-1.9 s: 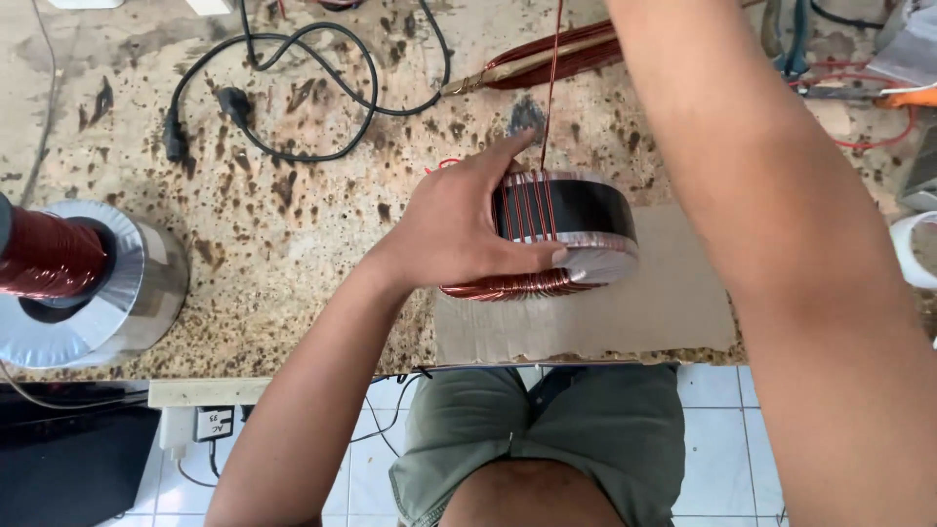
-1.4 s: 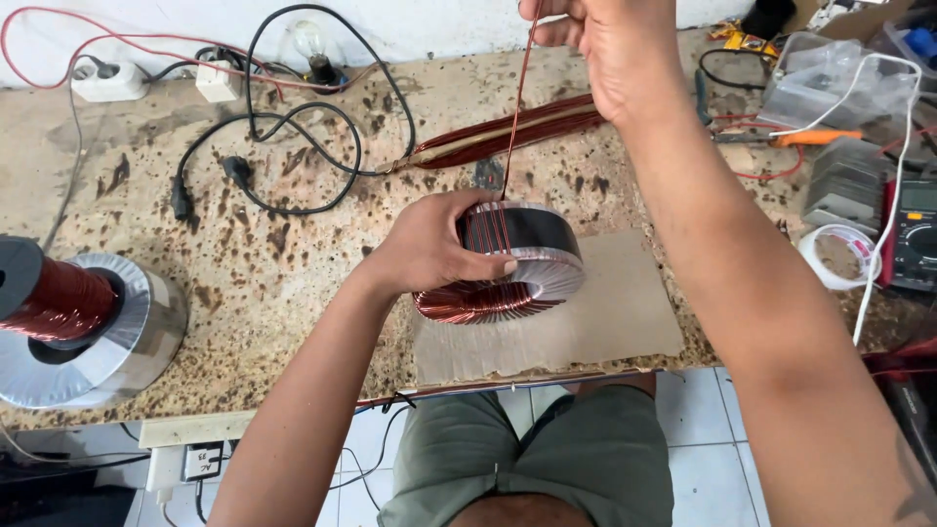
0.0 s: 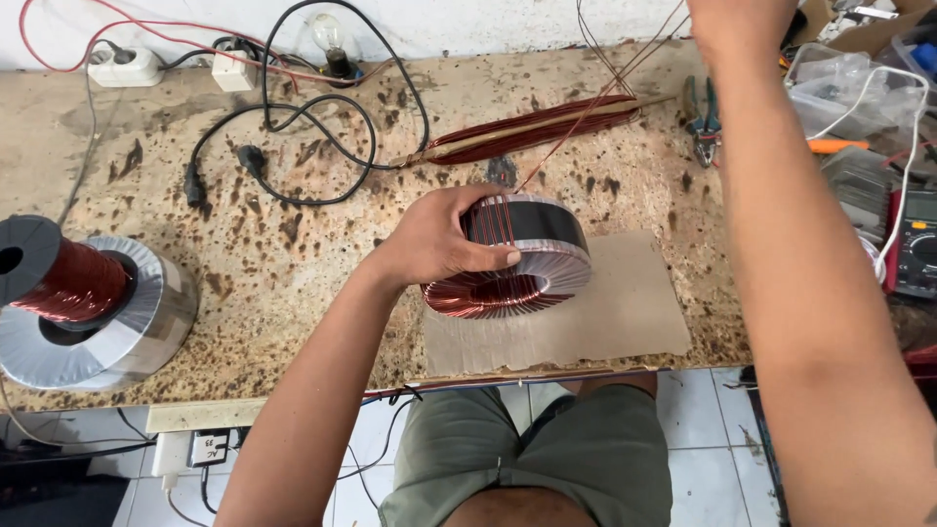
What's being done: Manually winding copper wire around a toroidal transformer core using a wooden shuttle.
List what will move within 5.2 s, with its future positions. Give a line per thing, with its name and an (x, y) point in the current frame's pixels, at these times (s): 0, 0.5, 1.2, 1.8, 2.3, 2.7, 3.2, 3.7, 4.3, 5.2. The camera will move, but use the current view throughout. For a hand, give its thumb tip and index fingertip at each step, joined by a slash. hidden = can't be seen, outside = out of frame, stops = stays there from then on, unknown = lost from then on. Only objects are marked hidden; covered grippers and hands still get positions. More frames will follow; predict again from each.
loose length of copper wire: hidden (650, 88) (629, 162) (603, 136) (637, 121) (576, 197) (544, 105) (595, 207) (566, 221) (558, 155)

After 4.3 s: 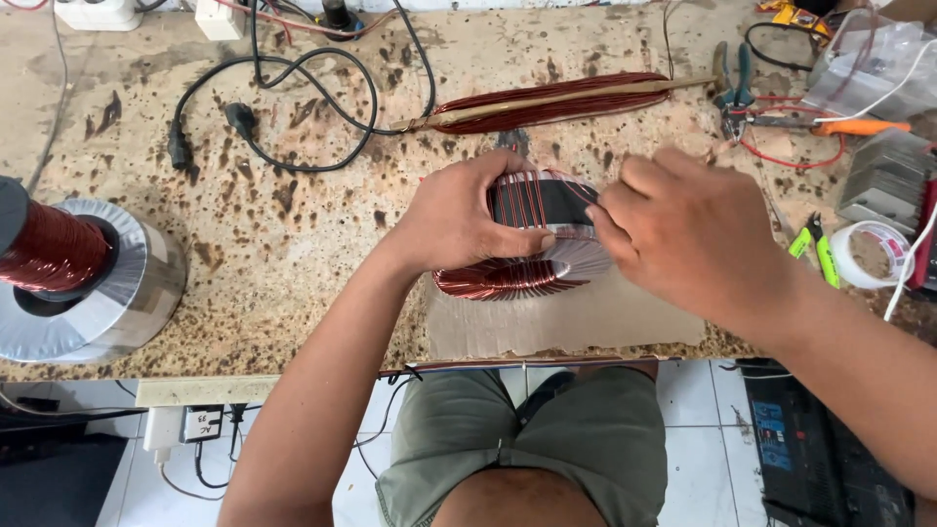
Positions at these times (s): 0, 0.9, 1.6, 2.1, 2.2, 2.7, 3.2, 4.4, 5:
toroidal transformer core: (527, 234) (528, 231) (524, 294) (537, 281) (539, 280) (532, 279) (537, 264) (529, 225) (519, 228)
loose length of copper wire: (589, 199) (587, 124) (613, 167) (610, 119) (568, 128) (578, 154) (627, 157) (542, 27) hidden
left hand: (546, 245)/(532, 184) (541, 241)/(531, 168) (550, 374)/(525, 254) (550, 351)/(530, 242) (554, 355)/(531, 240) (557, 348)/(527, 227) (557, 348)/(512, 217) (552, 271)/(508, 189) (556, 254)/(524, 175)
right hand: (594, 195)/(628, 211) (569, 143)/(536, 136) (590, 237)/(564, 219) (576, 174)/(554, 143) (561, 167)/(552, 127) (552, 232)/(559, 219) (589, 219)/(593, 183) (534, 42)/(520, 65) (556, 191)/(534, 211)

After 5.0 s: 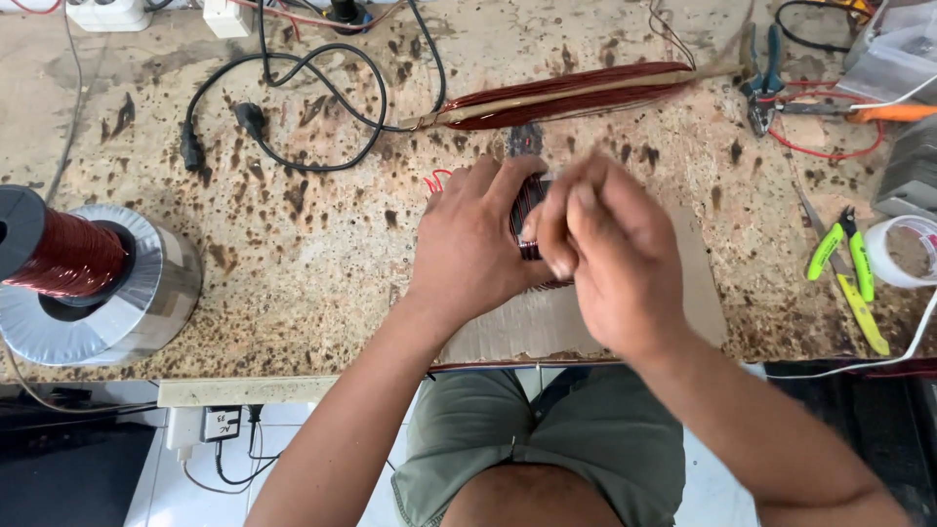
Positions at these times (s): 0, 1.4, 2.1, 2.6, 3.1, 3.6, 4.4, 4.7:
toroidal transformer core: (530, 231) (537, 229) (550, 226) (559, 233) stops
loose length of copper wire: hidden (665, 295) (607, 338) (596, 380) (590, 361) (567, 386) (564, 409) (575, 417)
left hand: (568, 257)/(534, 177) (550, 258)/(541, 183) (546, 260)/(543, 167) (566, 248)/(559, 172) (560, 245)/(552, 172) (555, 239)/(549, 168) stops
right hand: (566, 203)/(544, 222) (609, 316)/(579, 325) (538, 350)/(519, 344) (539, 399)/(513, 375) (546, 422)/(541, 381) (547, 287)/(533, 278) (547, 322)/(538, 322) (561, 319)/(553, 325)

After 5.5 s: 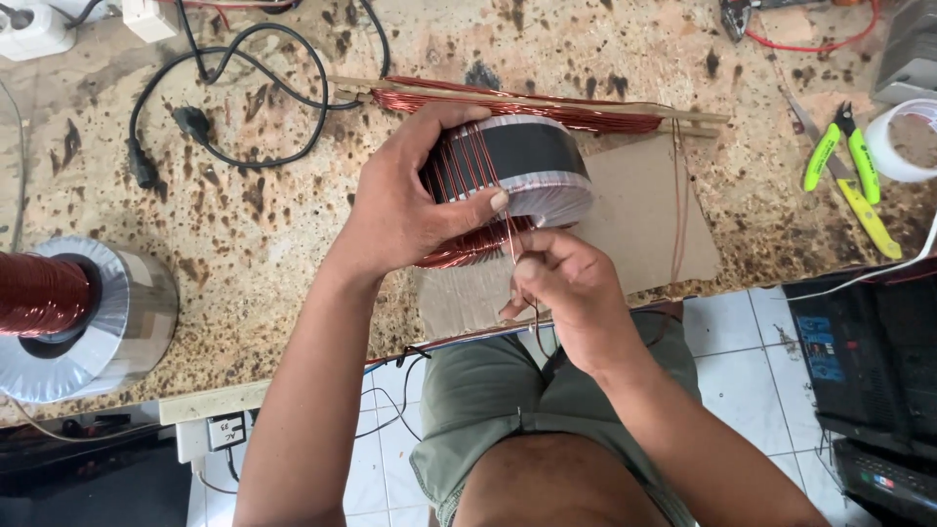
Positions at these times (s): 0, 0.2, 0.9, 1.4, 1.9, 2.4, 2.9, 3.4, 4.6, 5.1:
toroidal transformer core: (501, 189) (503, 189) (496, 186) (488, 188) (489, 189) (504, 183) (515, 177) (520, 171) (510, 182) (508, 183)
loose length of copper wire: (548, 351) (524, 267) (619, 327) (641, 311) (619, 333) (613, 317) (628, 293) (635, 294) stops
right hand: (530, 267)/(513, 248) (524, 262)/(530, 287) (515, 235)/(506, 221) (542, 223)/(525, 190) (524, 255)/(517, 235) (525, 251)/(509, 229) (518, 227)/(506, 229) (516, 243)/(494, 244) (515, 214)/(558, 169) (520, 208)/(540, 164)

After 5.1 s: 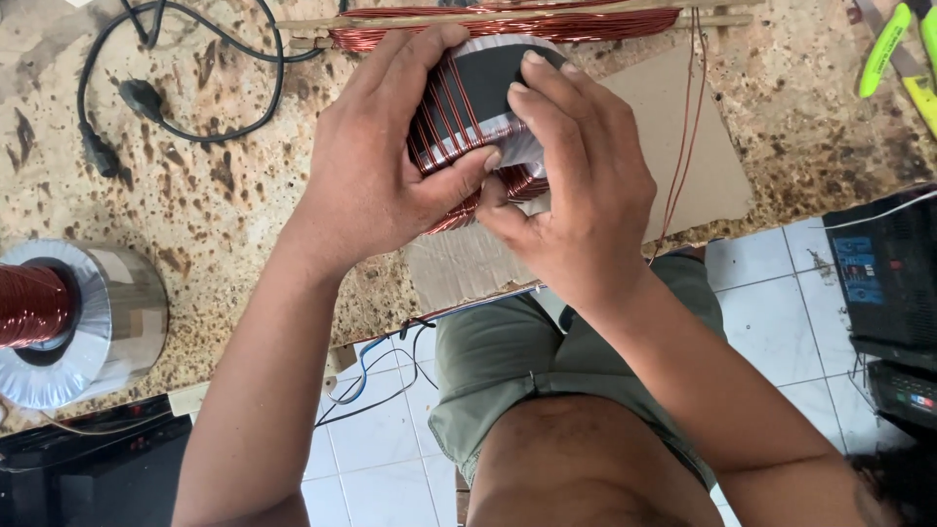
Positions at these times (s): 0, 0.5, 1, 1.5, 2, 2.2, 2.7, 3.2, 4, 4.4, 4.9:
toroidal transformer core: (483, 129) (482, 134) (499, 130) (500, 132) (499, 127) (495, 130) (494, 120) (499, 114) (497, 137) (466, 145) (475, 137)
wooden shuttle wound with copper wire: (507, 25) (507, 25) (507, 25) (507, 25) (507, 25) (507, 25) (507, 25) (507, 25) (490, 18) outside hidden
loose length of copper wire: (656, 252) (656, 252) (647, 288) (675, 280) (667, 278) (680, 255) (650, 257) (653, 262) (631, 276) (630, 319) (809, 224)
left hand: (497, 151)/(460, 32) (486, 159)/(446, 38) (485, 158)/(445, 34) (490, 157)/(449, 36) (491, 155)/(451, 34) (495, 161)/(449, 38) (494, 157)/(450, 36) (499, 156)/(457, 24) (483, 181)/(427, 48) (474, 186)/(409, 52) (478, 120)/(426, 3)
right hand: (504, 158)/(520, 98) (484, 185)/(523, 131) (521, 227)/(509, 228) (543, 248)/(528, 237) (530, 202)/(480, 205) (492, 223)/(477, 196) (506, 216)/(486, 194) (500, 188)/(492, 211) (612, 1)/outside (643, 76)/(672, 3) unknown

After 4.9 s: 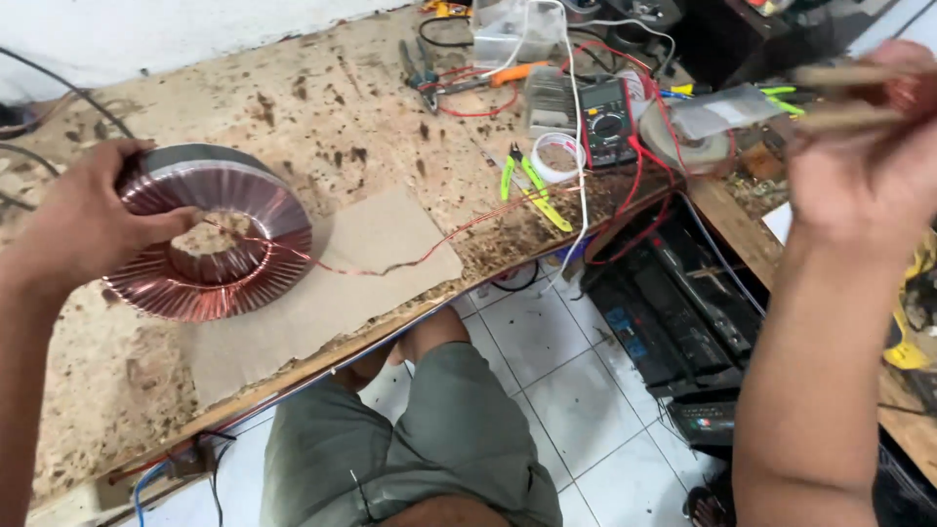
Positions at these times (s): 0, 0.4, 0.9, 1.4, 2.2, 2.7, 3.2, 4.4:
toroidal transformer core: (212, 234) (198, 223) (211, 240) (208, 247) (228, 263) (217, 256) (229, 255) (216, 254)
wooden shuttle wound with copper wire: (886, 95) (667, 298) (407, 378) (179, 249) (174, 134) (106, 62) stops
loose length of copper wire: (432, 252) (408, 324) (360, 457) (348, 431) (348, 438) (349, 395) hidden (163, 141)
left hand: (206, 219)/(161, 154) (183, 197)/(146, 155) (219, 240)/(155, 171) (233, 260)/(165, 178) (245, 298)/(194, 203) (240, 293)/(179, 196) (246, 288)/(189, 192) (234, 288)/(204, 204)
right hand: outside/(926, 88) (692, 403)/(686, 396) (465, 484)/(477, 447) (293, 207)/(312, 197) (218, 200)/(246, 198) (256, 209)/(252, 221) (274, 11)/(244, 35) (175, 151)/(162, 167)

